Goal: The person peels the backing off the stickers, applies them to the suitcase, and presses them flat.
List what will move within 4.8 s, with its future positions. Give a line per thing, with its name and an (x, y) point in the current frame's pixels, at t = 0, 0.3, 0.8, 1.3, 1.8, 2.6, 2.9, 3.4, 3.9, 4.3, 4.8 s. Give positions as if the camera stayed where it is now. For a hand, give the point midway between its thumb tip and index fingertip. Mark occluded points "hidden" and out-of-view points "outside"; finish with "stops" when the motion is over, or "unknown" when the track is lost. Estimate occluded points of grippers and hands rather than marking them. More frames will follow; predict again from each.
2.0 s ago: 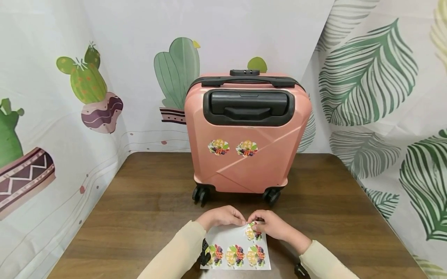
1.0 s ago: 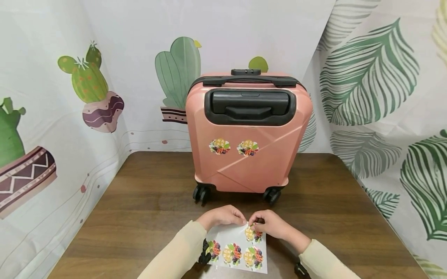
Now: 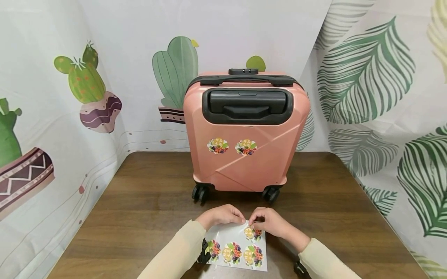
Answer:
right hand: (251, 228) (251, 228) (252, 229) (253, 230) (254, 231) (255, 233) (255, 233) (257, 233) (259, 233) stops

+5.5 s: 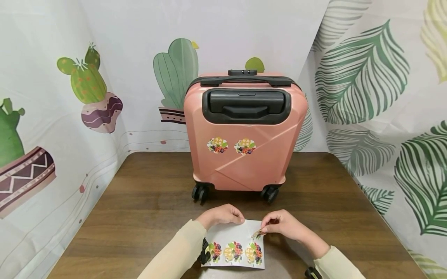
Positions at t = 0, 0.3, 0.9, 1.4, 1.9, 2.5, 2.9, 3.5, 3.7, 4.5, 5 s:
colorful fruit sticker: (258, 234) (260, 233) (261, 230) (261, 223) (263, 216) (268, 205) (272, 199) (277, 185) (277, 182) (281, 169) (281, 163)
right hand: (263, 231) (264, 229) (266, 225) (268, 221) (271, 213) (277, 203) (281, 195) (287, 183) (288, 179) (292, 168) (292, 162)

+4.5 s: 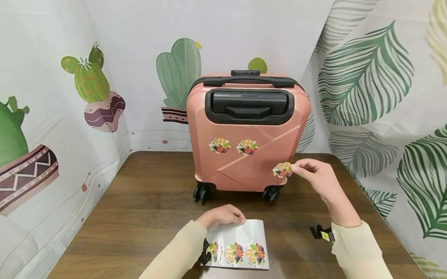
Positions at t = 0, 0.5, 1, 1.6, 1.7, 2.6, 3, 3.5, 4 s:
colorful fruit sticker: (283, 170) (283, 164) (282, 158) (279, 154) (279, 153) (275, 150) stops
right hand: (294, 169) (294, 163) (292, 158) (290, 153) (290, 153) (286, 149) stops

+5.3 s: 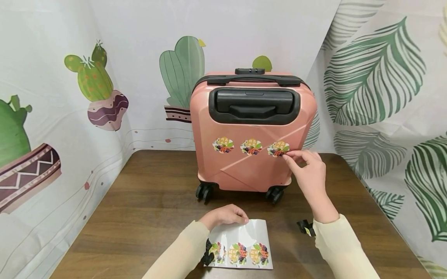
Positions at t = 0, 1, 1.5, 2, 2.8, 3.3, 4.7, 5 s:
white sticker backing sheet: (240, 244) (240, 244) (240, 244) (240, 244) (240, 243) (242, 240) (249, 238) (256, 238)
left hand: (249, 224) (249, 224) (249, 224) (249, 224) (250, 223) (248, 219) (241, 217) (242, 222)
right hand: (288, 156) (288, 182) (287, 193) (285, 206) (274, 232) (274, 242) (271, 238) (273, 231)

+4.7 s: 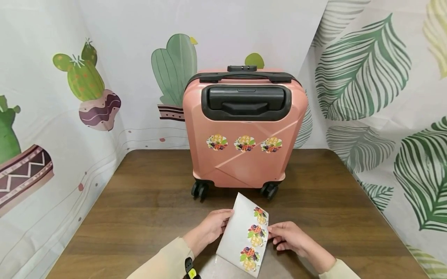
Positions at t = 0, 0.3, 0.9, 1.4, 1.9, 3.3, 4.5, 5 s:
white sticker backing sheet: (244, 234) (252, 234) (257, 241) (263, 244) (262, 242) (264, 240) (261, 237) (261, 234)
colorful fruit sticker: (260, 215) (260, 215) (260, 215) (260, 215) (260, 215) (260, 215) (244, 223) (249, 220)
right hand: (266, 233) (268, 226) (268, 222) (262, 221) (254, 219) (252, 214) (241, 215) (242, 215)

